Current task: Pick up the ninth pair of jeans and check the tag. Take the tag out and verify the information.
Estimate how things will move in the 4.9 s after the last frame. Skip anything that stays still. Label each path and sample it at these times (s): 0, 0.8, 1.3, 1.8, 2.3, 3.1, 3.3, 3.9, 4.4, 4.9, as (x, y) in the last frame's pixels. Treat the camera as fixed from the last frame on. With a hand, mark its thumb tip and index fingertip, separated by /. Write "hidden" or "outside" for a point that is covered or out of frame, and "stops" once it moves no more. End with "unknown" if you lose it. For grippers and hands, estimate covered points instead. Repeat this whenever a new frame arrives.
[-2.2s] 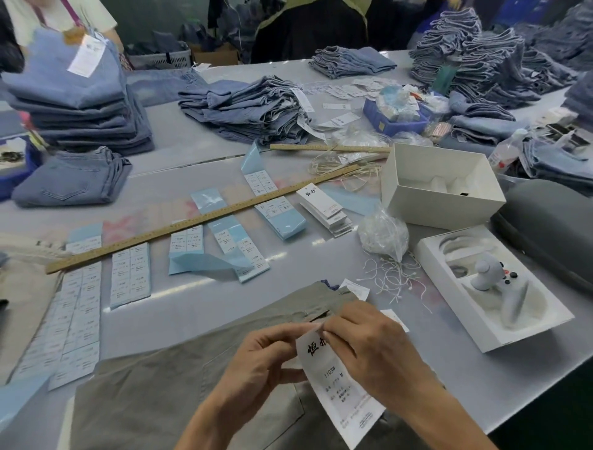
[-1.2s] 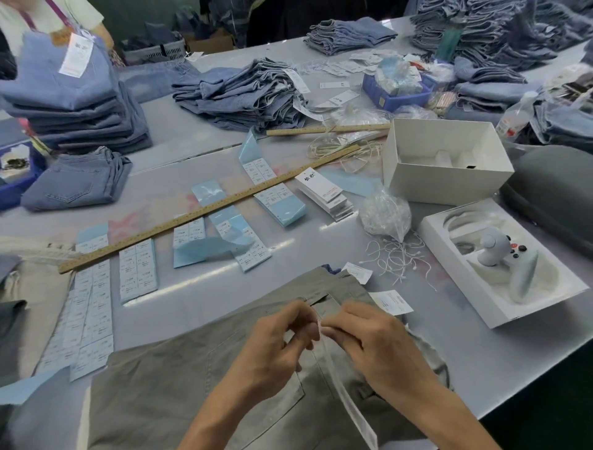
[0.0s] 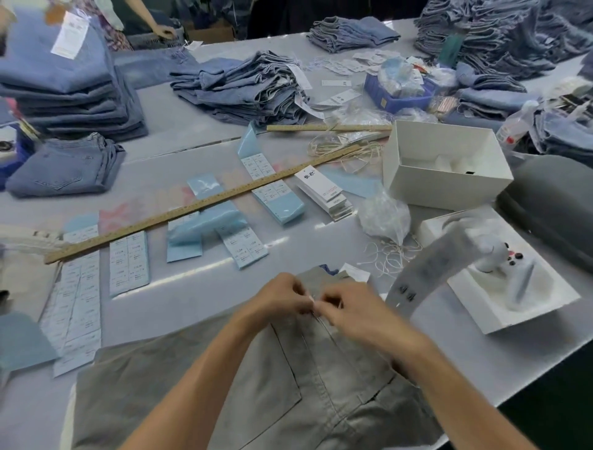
white paper hang tag: (432, 269) (384, 307) (336, 290) (328, 290) (322, 293) (321, 289) (315, 283) hidden hidden (357, 281)
dark jeans with butterfly pocket: hidden hidden hidden hidden hidden hidden hidden outside outside (54, 172)
thin white tag string: (312, 301) (305, 298) (292, 278) (302, 279) (319, 286) (315, 304) (311, 293) hidden hidden hidden
left hand: (314, 306)/(307, 310) (299, 295)/(301, 299) (267, 260)/(271, 258) (288, 270)/(289, 263) (312, 290)/(313, 277) (322, 306)/(313, 278) (313, 292)/(303, 282) outside outside outside
right hand: (316, 303)/(321, 318) (307, 299)/(306, 308) (335, 291)/(328, 280) (323, 288)/(320, 288) (326, 288)/(326, 281) (319, 309)/(319, 304) (312, 294)/(311, 291) (167, 330)/(184, 329) (157, 365)/(126, 360) (263, 232)/(224, 249)

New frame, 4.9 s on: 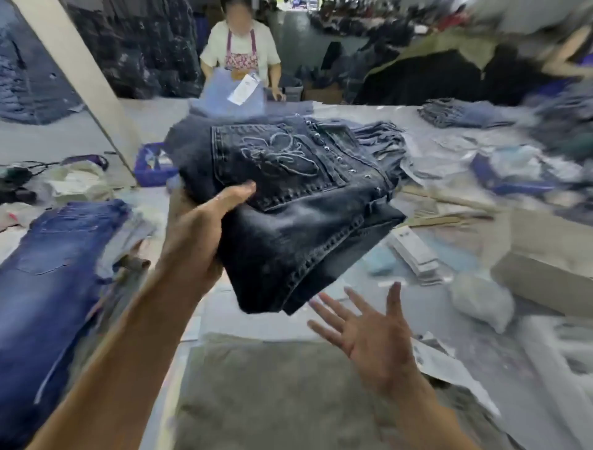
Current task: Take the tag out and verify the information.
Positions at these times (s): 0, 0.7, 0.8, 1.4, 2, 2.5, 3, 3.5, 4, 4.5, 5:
dark jeans with butterfly pocket: (292, 199) (408, 435) (413, 443) outside outside outside outside outside outside outside outside
left hand: (253, 187)/(246, 163) (321, 435)/(286, 365) (360, 393)/(346, 354) (445, 347)/(444, 359) (438, 425)/(440, 417) (402, 405)/(409, 410) outside outside/(463, 434) (438, 426)/(422, 433) (422, 423)/(415, 434) (422, 399)/(421, 414)
right hand: (392, 280)/(343, 283) outside/(531, 416) (498, 440)/(507, 414) outside/(471, 417) outside outside outside outside outside (444, 424)/(448, 434) (460, 433)/outside

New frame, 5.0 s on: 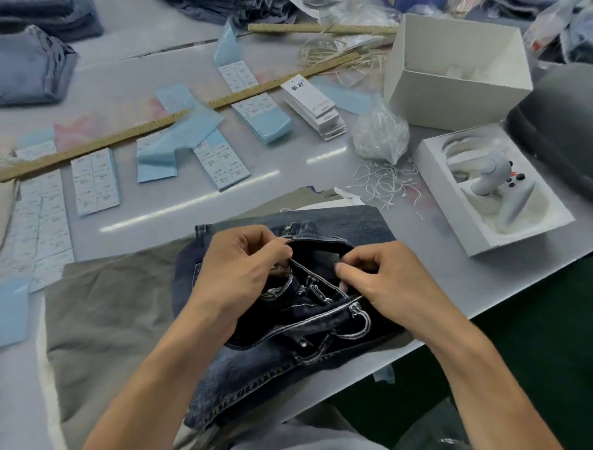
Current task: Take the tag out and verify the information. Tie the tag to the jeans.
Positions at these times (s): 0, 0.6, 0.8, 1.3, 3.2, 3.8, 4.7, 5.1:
dark jeans with butterfly pocket: (289, 311) (298, 313) (297, 313) (296, 312) (300, 273) stops
short blue sheet of size stickers: (95, 182) (95, 182) (95, 182) (95, 182) (95, 182) (94, 182) (115, 211) (121, 215)
left hand: (289, 249)/(286, 263) (296, 252)/(293, 265) (297, 253)/(294, 266) (303, 250)/(299, 265) (71, 245)/(73, 228) (80, 214)/(83, 208) (88, 179)/(76, 160) (105, 185)/(90, 168)
right hand: (332, 266)/(332, 281) (329, 277)/(333, 284) (330, 276)/(337, 289) (334, 278)/(336, 290) (120, 203)/(118, 206) (111, 207)/(109, 197) (110, 176)/(106, 171) (113, 168)/(112, 163)

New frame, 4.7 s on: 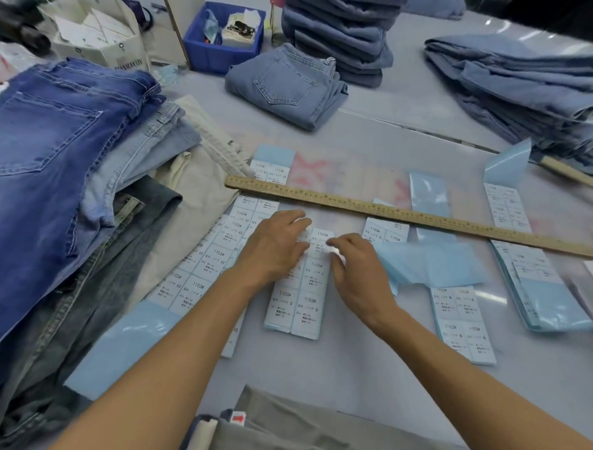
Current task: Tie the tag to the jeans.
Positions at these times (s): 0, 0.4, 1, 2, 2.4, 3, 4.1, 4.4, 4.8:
short blue sheet of size stickers: (301, 283) (300, 287) (298, 295) (306, 273) (307, 230) (303, 248) stops
small printed size sticker: (319, 244) (319, 244) (328, 244) (517, 370) outside hidden outside outside outside
left hand: (307, 240)/(308, 211) (314, 254)/(311, 224) (306, 248)/(309, 221) (308, 327)/(311, 297) (349, 252)/(341, 228) unknown
right hand: (334, 254)/(330, 242) (334, 240)/(333, 232) (333, 243)/(332, 238) (578, 424)/(557, 374) outside unknown

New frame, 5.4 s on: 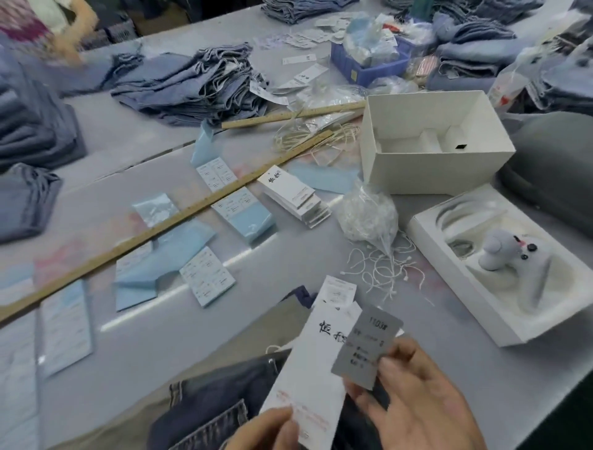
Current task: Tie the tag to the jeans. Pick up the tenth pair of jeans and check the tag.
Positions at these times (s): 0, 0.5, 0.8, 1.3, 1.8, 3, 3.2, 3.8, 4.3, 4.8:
small printed size sticker: (367, 346) outside outside outside outside hidden hidden outside outside outside
white paper hang tag: (312, 278) outside outside outside outside outside outside outside outside outside
thin white tag string: hidden hidden hidden hidden hidden (373, 263) (365, 273) outside outside (270, 444)
right hand: (365, 391)/(378, 383) outside outside outside outside (369, 276)/(369, 281) (360, 267)/(360, 262) outside outside/(335, 435) outside

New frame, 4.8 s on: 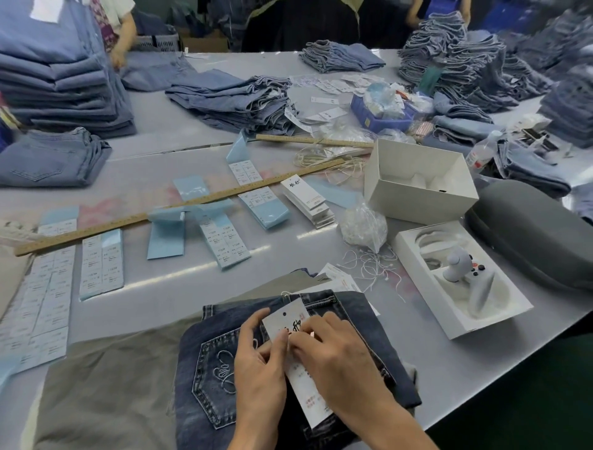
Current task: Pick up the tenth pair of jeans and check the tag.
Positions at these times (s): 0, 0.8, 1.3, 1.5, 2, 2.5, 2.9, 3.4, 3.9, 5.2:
small printed size sticker: (299, 368) (317, 370) hidden hidden hidden hidden hidden hidden hidden hidden
white paper hang tag: (299, 364) (319, 370) (325, 376) (319, 383) (270, 337) (266, 233) (310, 266) (350, 296) hidden (348, 287)
thin white tag string: (288, 334) (302, 307) (299, 311) (289, 320) (232, 294) (241, 196) (341, 291) (357, 296) (337, 294) (318, 305)
left hand: (286, 330)/(271, 308) (293, 333)/(289, 333) (287, 335)/(299, 317) (298, 335)/(292, 319) (227, 291)/(232, 295) (232, 196)/(236, 193) (340, 283)/(347, 279) (352, 287)/(354, 284) (323, 306)/(322, 300) (306, 301)/(312, 306)
right hand: (298, 348)/(296, 348) (306, 318)/(305, 314) (302, 315)/(305, 316) (295, 324)/(296, 325) (325, 315)/(322, 304) (357, 293)/(351, 273) (344, 295)/(345, 276) (361, 302)/(367, 291) (347, 302)/(350, 299) (319, 315)/(318, 312)

